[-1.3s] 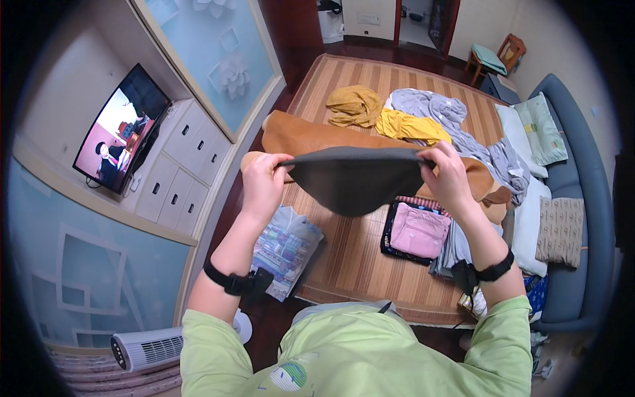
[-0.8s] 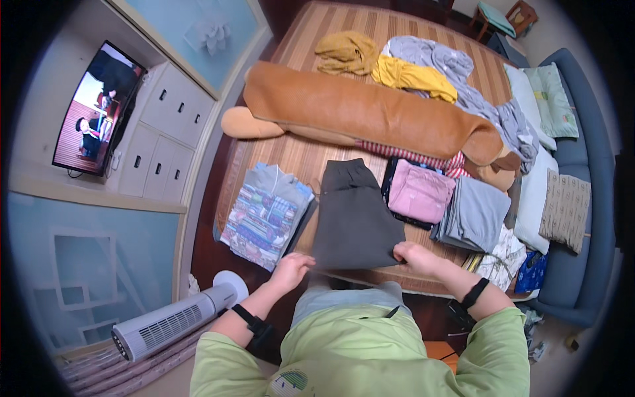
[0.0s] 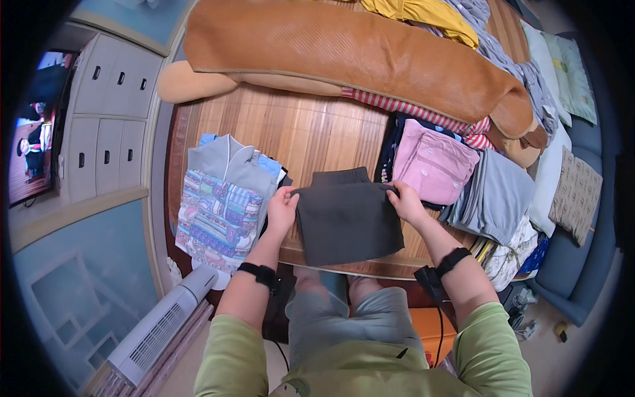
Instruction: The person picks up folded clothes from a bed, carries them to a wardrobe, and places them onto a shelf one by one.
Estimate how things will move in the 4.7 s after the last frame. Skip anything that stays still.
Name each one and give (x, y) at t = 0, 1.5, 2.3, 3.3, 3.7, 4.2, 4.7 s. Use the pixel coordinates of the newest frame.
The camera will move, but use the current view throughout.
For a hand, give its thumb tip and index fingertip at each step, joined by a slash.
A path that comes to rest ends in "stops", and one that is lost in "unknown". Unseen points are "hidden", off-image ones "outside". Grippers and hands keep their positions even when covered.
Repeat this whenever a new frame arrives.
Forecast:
dark grey shorts: (347, 218) (341, 196) (346, 164) stops
pink and navy folded clothes stack: (433, 164) (433, 164) (420, 161) (423, 162) (434, 170) (343, 217) (332, 210)
left hand: (301, 199)/(296, 191) (314, 251)/(316, 232) (406, 157)/(382, 134) (421, 149)/(408, 145) (448, 161)/(433, 140) (311, 229)/(307, 216) (308, 227)/(294, 211)
right hand: (388, 193)/(388, 189) (379, 245)/(375, 227) (445, 176)/(449, 180) (443, 176)/(440, 179) (460, 184)/(443, 181) (382, 238)/(381, 216) (363, 211)/(373, 201)

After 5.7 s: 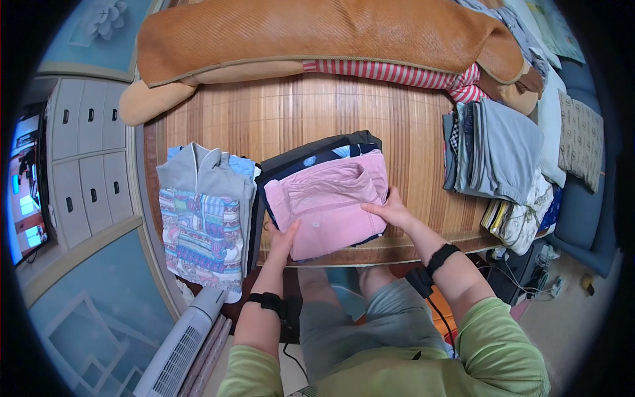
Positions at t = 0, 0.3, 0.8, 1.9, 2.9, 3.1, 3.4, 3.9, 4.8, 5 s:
dark grey shorts: (319, 148) (318, 147) (339, 173) hidden hidden hidden hidden hidden hidden hidden
pink and navy folded clothes stack: (327, 203) (327, 202) (352, 219) (161, 395) (70, 301) (53, 269) (46, 224) (40, 148) hidden hidden
left hand: (298, 221)/(273, 218) (299, 219)/(298, 225) (323, 238)/(319, 236) outside/(159, 381) (74, 320)/(77, 303) (56, 289)/(62, 276) (46, 241)/(56, 230) (34, 160)/(46, 145) unknown
right hand: (363, 207)/(389, 186) (363, 202)/(372, 185) (388, 218)/(381, 211) outside/(157, 381) (64, 302)/(69, 280) (46, 269)/(53, 249) (39, 226)/(48, 208) (34, 159)/(47, 144) unknown

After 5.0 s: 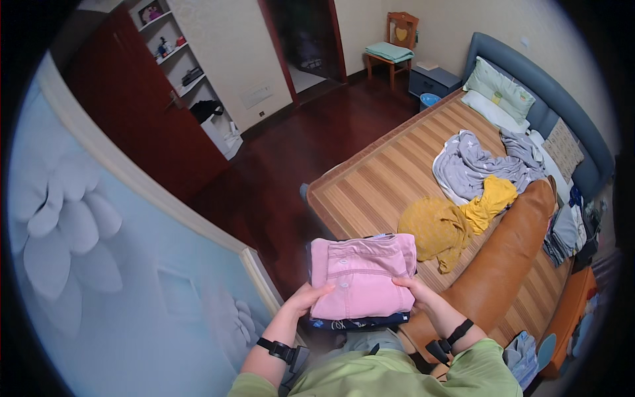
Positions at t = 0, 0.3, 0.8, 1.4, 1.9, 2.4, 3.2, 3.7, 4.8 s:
pink and navy folded clothes stack: (362, 279) (357, 213) (368, 189) (359, 179) hidden hidden hidden hidden hidden
blue sliding wardrobe door with flower pattern: (119, 268) (119, 268) (119, 268) (119, 268) (97, 333) (124, 348) (126, 342) (137, 367) outside
left hand: (332, 287)/(333, 280) (337, 232)/(335, 230) (355, 204)/(348, 205) (312, 231)/(302, 230) (202, 296)/(188, 291) (183, 298)/(157, 289) (189, 282)/(157, 277) (189, 296)/(161, 290) (202, 351)/(179, 370)
right hand: (394, 281)/(386, 277) (384, 230)/(380, 231) (387, 204)/(393, 204) (374, 194)/(381, 180) (226, 212)/(217, 200) (146, 196)/(146, 182) (151, 167)/(150, 172) (149, 186)/(150, 190) (160, 338)/(150, 340)

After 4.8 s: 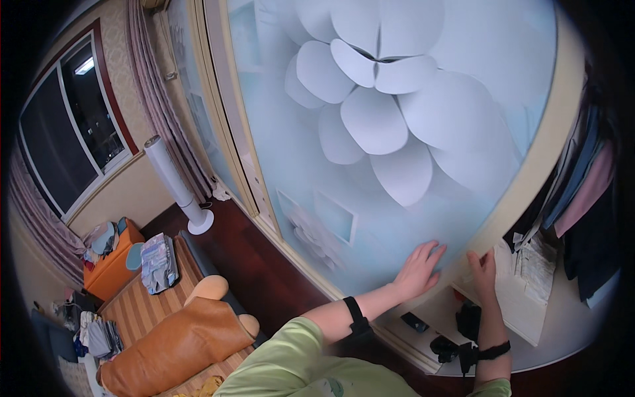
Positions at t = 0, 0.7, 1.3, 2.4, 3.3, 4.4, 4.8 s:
blue sliding wardrobe door with flower pattern: (382, 149) (316, 137) (302, 115) (335, 129) (316, 178) stops
left hand: (435, 274)/(443, 245) (398, 228)/(385, 208) (361, 206)/(352, 188) (360, 197)/(350, 183) outside outside outside
right hand: (472, 253)/(477, 242) (398, 208)/(405, 200) (359, 183)/(369, 177) (397, 268)/(395, 269) (390, 368)/(387, 367) outside outside

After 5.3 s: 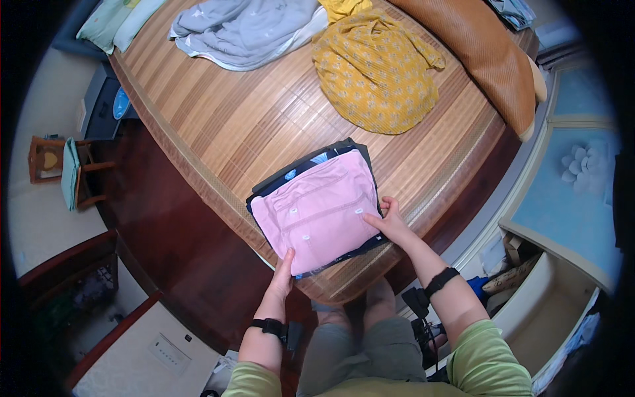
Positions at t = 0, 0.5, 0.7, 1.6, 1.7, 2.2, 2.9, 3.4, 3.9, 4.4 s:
dark grey shorts: (303, 163) (319, 170) (379, 193) hidden hidden hidden hidden hidden hidden hidden
pink and navy folded clothes stack: (316, 211) (320, 226) (342, 246) (499, 326) (497, 335) (486, 338) hidden hidden hidden hidden
left hand: (288, 248)/(289, 245) (282, 256)/(286, 250) (292, 273)/(293, 262) (481, 316)/(474, 299) (483, 321)/(477, 306) (480, 324)/(477, 314) (485, 354)/(487, 350) (485, 355)/(489, 353) (480, 279)/(479, 272) (393, 190)/(392, 188)
right hand: (365, 217)/(386, 198) (350, 240)/(346, 233) (361, 267)/(361, 243) (474, 343)/(470, 335) (471, 350)/(467, 342) (454, 350)/(449, 346) outside (443, 391)/(441, 394) (480, 322)/(486, 317) (496, 257)/(495, 248)

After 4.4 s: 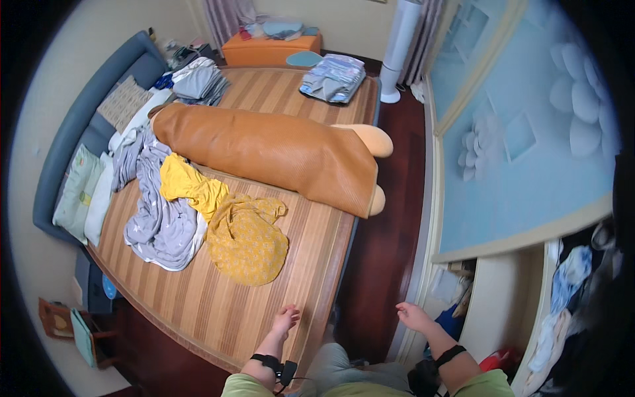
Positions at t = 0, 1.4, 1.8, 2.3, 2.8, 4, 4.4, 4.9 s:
left hand: (293, 309)/(295, 306) (367, 111)/(367, 116) (369, 66)/(369, 70) (362, 59)/(362, 61) (347, 44)/(346, 48) (319, 59)/(318, 63) (298, 57)/(299, 59) (267, 53)/(269, 57)
right hand: (399, 313)/(399, 306) (448, 127)/(446, 128) (442, 85)/(441, 87) (401, 44)/(400, 47) (363, 34)/(362, 37) (284, 31)/(284, 34) (265, 41)/(267, 43) (237, 46)/(239, 49)

